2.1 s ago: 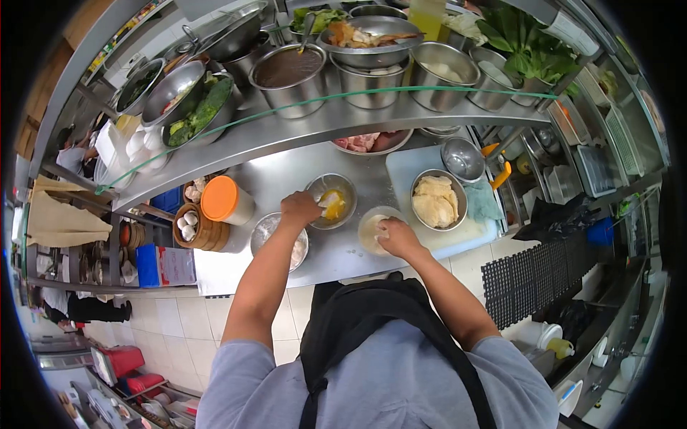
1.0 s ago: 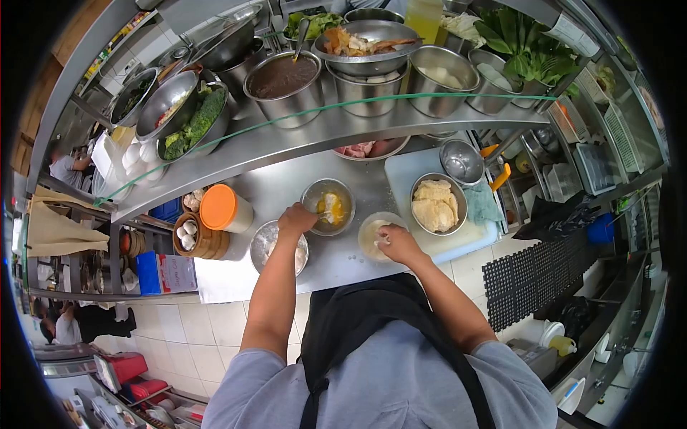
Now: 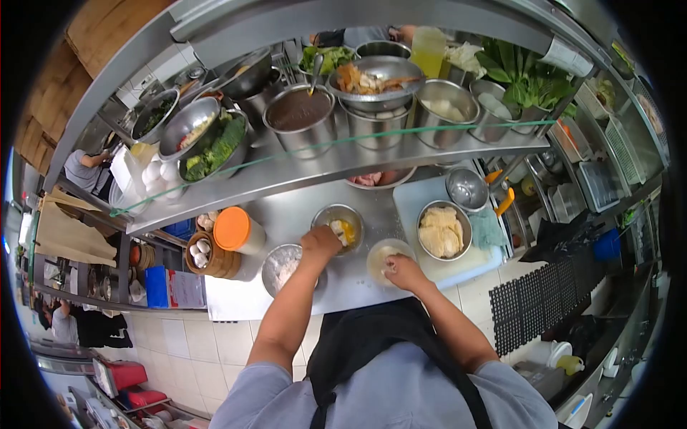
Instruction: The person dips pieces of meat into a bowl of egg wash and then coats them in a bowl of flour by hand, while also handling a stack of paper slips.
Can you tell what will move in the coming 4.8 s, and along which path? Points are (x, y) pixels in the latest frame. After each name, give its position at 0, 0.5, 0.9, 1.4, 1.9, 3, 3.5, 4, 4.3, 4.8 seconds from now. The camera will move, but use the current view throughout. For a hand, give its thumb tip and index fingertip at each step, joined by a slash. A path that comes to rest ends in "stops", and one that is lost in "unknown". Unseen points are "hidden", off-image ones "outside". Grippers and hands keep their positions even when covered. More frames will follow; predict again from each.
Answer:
small metal tongs: (329, 231) (331, 235) (333, 243) (322, 231) (328, 229) (320, 230) (318, 237) (372, 265) (352, 261) (289, 269)
flour-coated piece of meat: (338, 228) (338, 231) (337, 230) (341, 228) (339, 230) (336, 216) (334, 221) (392, 265) hidden hidden
left hand: (333, 238)/(329, 237) (323, 242)/(322, 240) (330, 254)/(329, 253) (315, 237)/(315, 237) (321, 233)/(318, 230) (314, 240)/(313, 236) (316, 246)/(315, 244) (368, 271)/(361, 270) (348, 274)/(344, 269) (293, 279)/(290, 276)
right hand: (386, 273)/(387, 263) (390, 275)/(390, 266) (387, 277)/(387, 267) (386, 278)/(387, 268) (388, 276)/(389, 266) (392, 276)/(384, 255) (392, 270)/(385, 255) (409, 248)/(405, 241) (388, 264)/(389, 254) (388, 267)/(388, 250)

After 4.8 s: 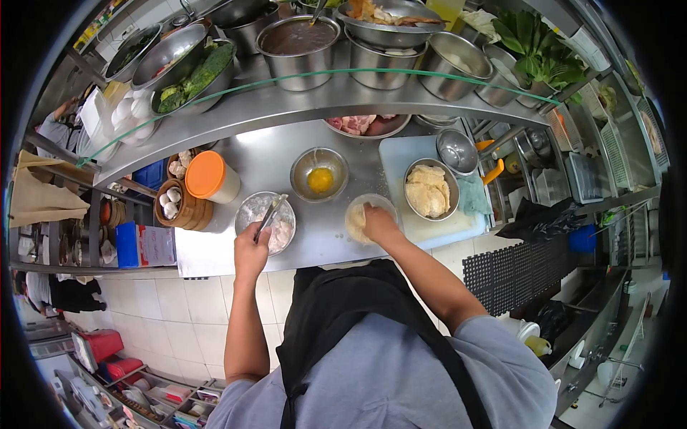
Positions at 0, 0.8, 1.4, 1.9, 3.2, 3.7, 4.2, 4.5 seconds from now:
small metal tongs: (266, 218) (258, 221) (258, 223) (264, 217) (244, 227) (246, 225) (246, 226) (252, 226)
left hand: (270, 229)/(266, 226) (263, 231)/(260, 228) (262, 234)/(260, 232) (267, 230)/(266, 228) (247, 239)/(249, 239) (248, 238)/(248, 236) (248, 239)/(251, 236) (254, 238)/(255, 237)
right hand: (370, 221)/(371, 204) (362, 224)/(359, 206) (360, 220)/(359, 218) (361, 225)/(361, 208) (363, 212)/(363, 211) (359, 223)/(361, 203) (370, 215)/(369, 210) (369, 219)/(371, 216)

